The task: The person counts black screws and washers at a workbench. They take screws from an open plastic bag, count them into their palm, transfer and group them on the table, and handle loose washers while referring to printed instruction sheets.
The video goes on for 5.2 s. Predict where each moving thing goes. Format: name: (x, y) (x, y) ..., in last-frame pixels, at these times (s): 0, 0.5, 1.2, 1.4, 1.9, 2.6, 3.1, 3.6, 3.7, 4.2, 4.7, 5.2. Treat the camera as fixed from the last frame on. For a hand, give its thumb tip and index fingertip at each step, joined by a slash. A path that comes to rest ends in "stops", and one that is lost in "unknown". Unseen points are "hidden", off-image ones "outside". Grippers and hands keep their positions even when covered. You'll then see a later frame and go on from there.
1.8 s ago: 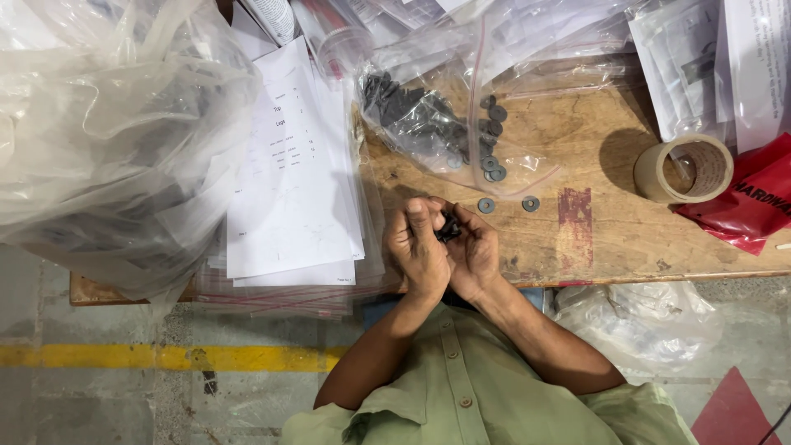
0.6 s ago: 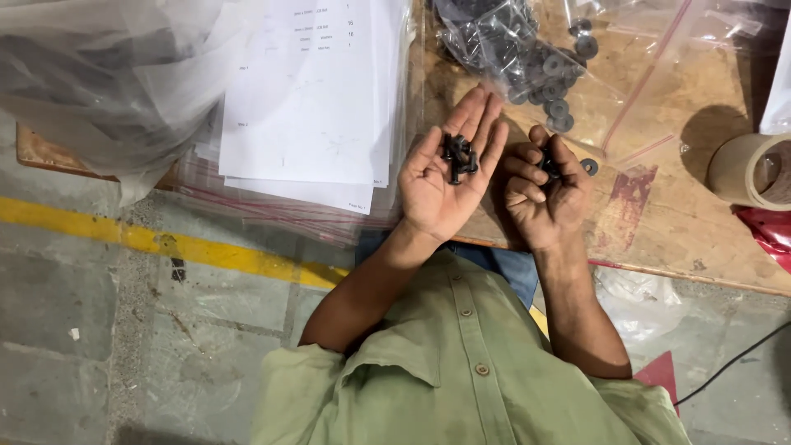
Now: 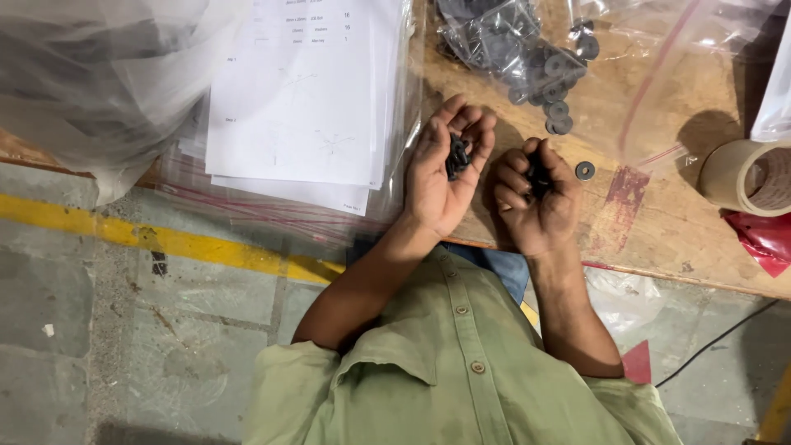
handful of black screws and washers: (457, 156) (521, 171) (523, 180) (519, 173) (523, 171) (531, 184) (578, 179) (554, 187) (550, 186) (530, 185) (536, 180) (523, 170)
left hand: (438, 125)/(467, 100) (492, 150)/(512, 117) (534, 178)/(535, 155) (530, 175)/(522, 157) (468, 141)/(472, 138) (501, 151)/(516, 148) (484, 160)/(486, 129) (464, 131)/(492, 154) (463, 129)/(495, 150) (512, 164)/(518, 168) (477, 146)/(493, 145) (541, 188)/(521, 154)
right hand: (551, 145)/(534, 149) (545, 143)/(525, 130) (539, 140)/(506, 139) (540, 138)/(506, 138) (545, 140)/(516, 134) (527, 152)/(502, 146) (591, 151)/(568, 142) (560, 152)/(529, 142) (555, 153)/(523, 144) (545, 142)/(494, 134) (545, 143)/(500, 131) (549, 124)/(493, 127)

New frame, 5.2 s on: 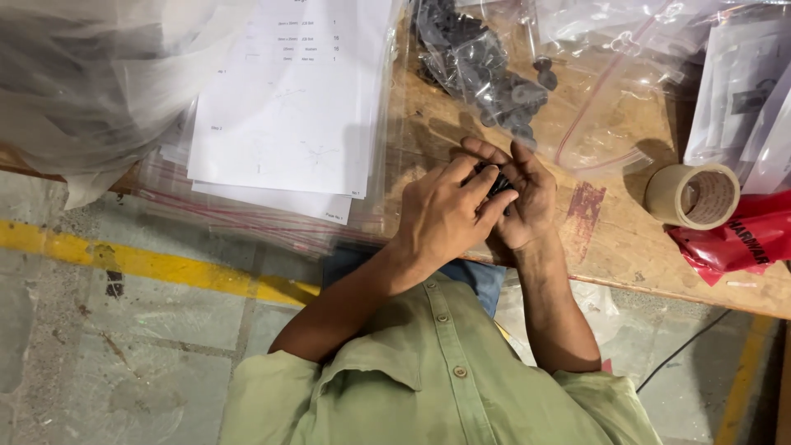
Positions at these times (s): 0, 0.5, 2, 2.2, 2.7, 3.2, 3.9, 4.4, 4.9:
left hand: (514, 196)/(496, 165) (455, 166)/(453, 172) (488, 163)/(480, 141) (490, 161)/(481, 157) (482, 172)/(480, 166) (441, 141)/(462, 156) (506, 189)/(507, 158) (493, 173)/(482, 165) (461, 150)/(481, 167)
right hand: (518, 141)/(468, 143) (513, 147)/(469, 146) (503, 151)/(478, 153) (503, 149)/(479, 160) (496, 151)/(461, 139) (498, 153)/(468, 156) (534, 139)/(470, 138) (530, 145)/(477, 148) (533, 140)/(469, 140)

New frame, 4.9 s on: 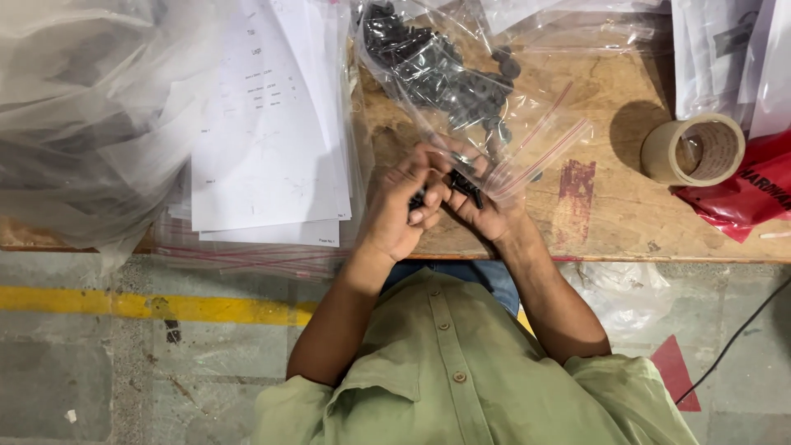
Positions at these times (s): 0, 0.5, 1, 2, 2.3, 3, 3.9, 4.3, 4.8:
handful of black screws and washers: (463, 185) (462, 174) (467, 174) (457, 164) (456, 166) (458, 170) (459, 161) (412, 205) (445, 160)
left hand: (416, 156)/(442, 168) (468, 191)/(480, 163) (448, 163)/(457, 153) (481, 203)/(490, 169) (479, 204)/(478, 171) (427, 171)/(441, 197) (446, 186)/(446, 165) (389, 155)/(414, 179) (464, 187)/(460, 152)
right hand: (498, 131)/(436, 143) (496, 131)/(433, 138) (498, 125)/(439, 136) (493, 124)/(435, 131) (492, 126)/(433, 134) (493, 127)/(435, 136) (503, 126)/(440, 121) (504, 120)/(436, 129) (511, 119)/(424, 131)

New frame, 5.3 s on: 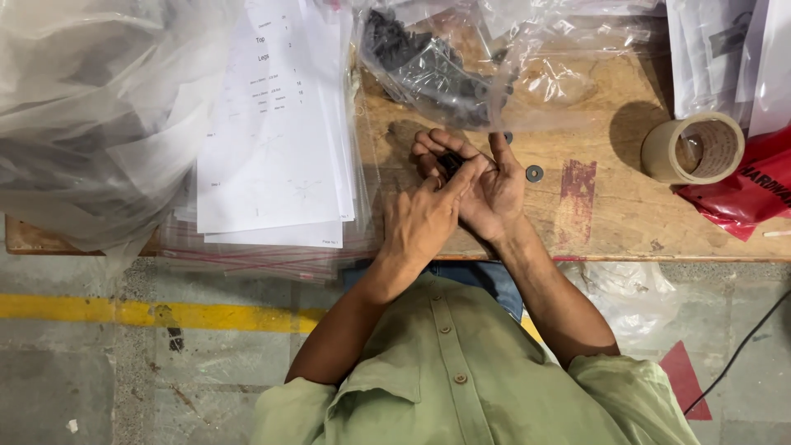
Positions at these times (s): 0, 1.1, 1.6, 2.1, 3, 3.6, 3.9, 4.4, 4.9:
handful of black screws and washers: (449, 166) (407, 201) (406, 189) (420, 190) (419, 188) (425, 183) (446, 197) (515, 234) (579, 269)
left hand: (459, 188)/(477, 155) (398, 174)/(408, 186) (393, 155)/(416, 162) (397, 152)/(436, 136) (394, 154)/(423, 148) (403, 154)/(432, 138) (430, 165)/(452, 161) (546, 202)/(557, 187) (678, 222)/(689, 208)
right hand: (503, 128)/(433, 133) (455, 161)/(445, 170) (462, 158)/(438, 155) (436, 179)/(427, 176) (429, 157)/(414, 144) (443, 156)/(433, 120) (493, 158)/(473, 140) (500, 200)/(480, 191) (599, 245)/(586, 227)

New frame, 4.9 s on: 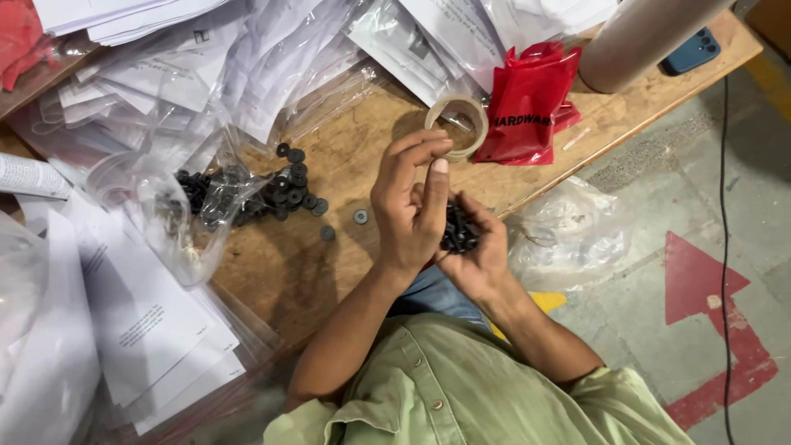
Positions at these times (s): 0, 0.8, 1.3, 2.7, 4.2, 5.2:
handful of black screws and washers: (459, 230) (345, 250) (321, 270) (315, 270) stops
small bunch of black screws: hidden hidden hidden (362, 163) (329, 229) hidden
left hand: (439, 165)/(443, 148) (316, 228)/(332, 213) (296, 248)/(308, 250) (284, 252)/(297, 228) (279, 256)/(299, 221) (286, 250)/(296, 224)
right hand: (460, 201)/(439, 194) (315, 244)/(305, 236) (195, 182)/(171, 171) (369, 158)/(357, 152) (361, 186)/(321, 200) (317, 240)/(305, 221)

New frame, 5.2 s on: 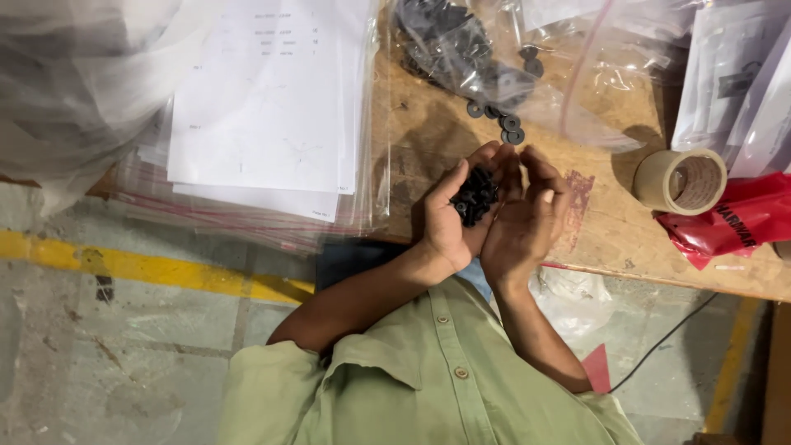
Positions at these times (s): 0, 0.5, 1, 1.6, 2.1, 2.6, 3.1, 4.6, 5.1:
handful of black screws and washers: (475, 197) (526, 210) (599, 277) (630, 307) (625, 315) (613, 316) (626, 295) (577, 186) (586, 148)
red plastic hardware pouch: (729, 222) (729, 222) (729, 222) (764, 243) (777, 267) (589, 210) (617, 197) (592, 151) (592, 140)
left hand: (462, 162)/(494, 148) (538, 181)/(571, 166) (761, 230)/(778, 225) (753, 241)/(760, 242) (788, 208)/outside (620, 191)/(631, 203) (602, 232)/(631, 207) (594, 179)/(596, 168) (575, 140)/(577, 131)
right hand: (545, 193)/(531, 162) (530, 192)/(518, 175) (630, 262)/(629, 250) (657, 298)/(661, 289) (654, 306)/(651, 301) (643, 299)/(637, 296) (657, 274)/(638, 260) (602, 159)/(590, 143) (629, 115)/(594, 116)

